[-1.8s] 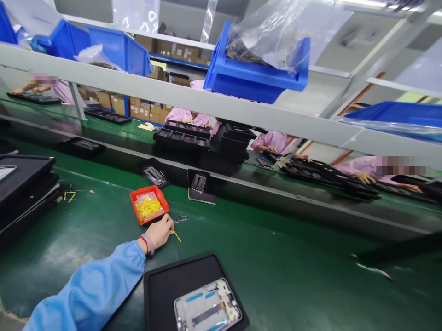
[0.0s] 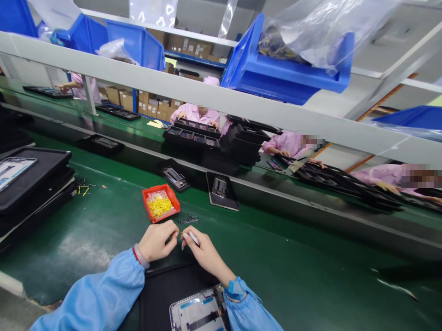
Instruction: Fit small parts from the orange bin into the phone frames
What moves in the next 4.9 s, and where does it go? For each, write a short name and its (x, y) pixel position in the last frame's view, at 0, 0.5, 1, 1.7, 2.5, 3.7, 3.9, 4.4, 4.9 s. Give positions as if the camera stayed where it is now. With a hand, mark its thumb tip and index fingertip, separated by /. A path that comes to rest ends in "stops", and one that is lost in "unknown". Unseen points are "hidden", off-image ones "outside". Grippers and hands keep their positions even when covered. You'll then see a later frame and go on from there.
white tweezers: (193, 238) (192, 228) (189, 226) (173, 224) (189, 222) (223, 318) (220, 317) (229, 284) (227, 285)
black tray with phone frame: (182, 302) (182, 302) (182, 302) (182, 302) (182, 302) (184, 321) (173, 313) (163, 306) (162, 306)
thin part with yellow backing: (180, 238) (177, 225) (176, 223) (174, 221) (171, 218) hidden hidden (194, 299) (195, 296)
left hand: (174, 231)/(176, 237) (155, 208)/(159, 208) (172, 224)/(173, 227) (167, 221)/(172, 220) (170, 217)/(171, 217) outside outside (184, 309)/(190, 318) (184, 298)/(191, 307)
right hand: (183, 233)/(185, 243) (182, 225)/(180, 233) (183, 224)/(182, 225) (176, 217)/(171, 215) (173, 221)/(171, 222) (224, 304)/(224, 317) (217, 312)/(213, 319) (228, 271)/(218, 289) (212, 289)/(211, 286)

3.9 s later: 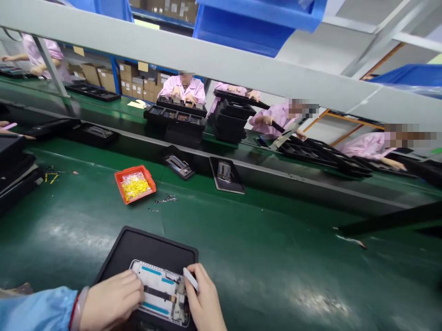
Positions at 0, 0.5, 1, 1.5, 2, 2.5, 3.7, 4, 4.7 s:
white tweezers: (190, 279) (196, 251) (195, 252) (191, 265) (188, 267) (186, 270) (191, 264) (190, 264) (186, 265)
black tray with phone frame: (147, 280) (137, 276) stops
thin part with yellow backing: hidden (165, 266) (165, 264) (164, 262) (163, 260) (162, 262) (161, 259) (161, 258) (158, 256)
left hand: (134, 296)/(139, 312) (156, 276)/(161, 283) (157, 267)/(164, 274) (158, 266)/(162, 272) (157, 266)/(160, 272) (159, 266)/(160, 274) (153, 276)/(158, 278) (154, 277)/(157, 278) (150, 264)/(155, 268)
right hand: (188, 275)/(184, 281) (194, 240)/(187, 256) (179, 256)/(182, 254) (174, 265)/(176, 267) (173, 265)/(173, 269) (173, 267)/(172, 272) (174, 262)/(177, 262) (174, 263)/(177, 263) (169, 264)/(171, 263)

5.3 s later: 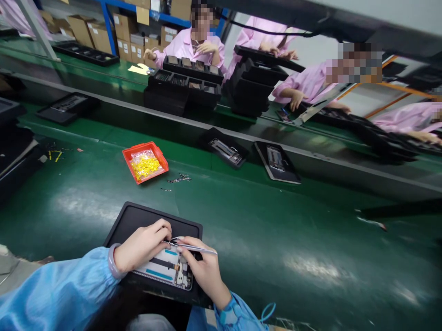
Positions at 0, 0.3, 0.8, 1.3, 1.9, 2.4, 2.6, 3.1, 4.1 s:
white tweezers: (195, 247) (197, 247) (197, 248) (199, 247) (198, 246) (197, 248) (198, 245) (203, 248) (185, 252)
left hand: (166, 238)/(167, 242) (161, 244)/(164, 248) (163, 253)/(167, 251) (162, 249)/(168, 248) (162, 242)/(169, 246) (158, 241)/(168, 246) stops

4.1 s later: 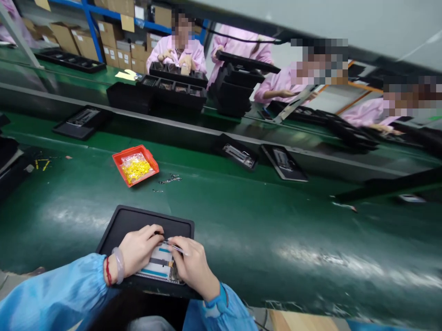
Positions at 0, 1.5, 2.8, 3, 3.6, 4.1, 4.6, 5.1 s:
white tweezers: (178, 248) (203, 241) (200, 245) (209, 244) (201, 241) (195, 244) (200, 245) (198, 245)
left hand: (155, 239)/(162, 242) (154, 240)/(166, 241) (154, 239)/(163, 243) (157, 239)/(164, 242) (157, 245)/(158, 249) (154, 243)/(161, 247) (153, 246)/(162, 248) (154, 251)/(162, 251)
right hand: (173, 246)/(166, 244) (197, 244)/(194, 251) (196, 247)/(193, 252) (202, 242)/(199, 252) (196, 236)/(185, 247) (182, 240)/(177, 242) (188, 242)/(182, 242) (186, 245)/(181, 244)

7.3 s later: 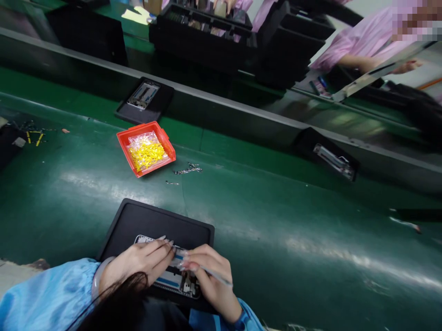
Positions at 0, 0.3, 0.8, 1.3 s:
white tweezers: (209, 270) (210, 269) (233, 278) (228, 262)
right hand: (190, 262)/(180, 266) (194, 260)/(184, 264) (217, 267)/(205, 265) (213, 252)/(202, 260)

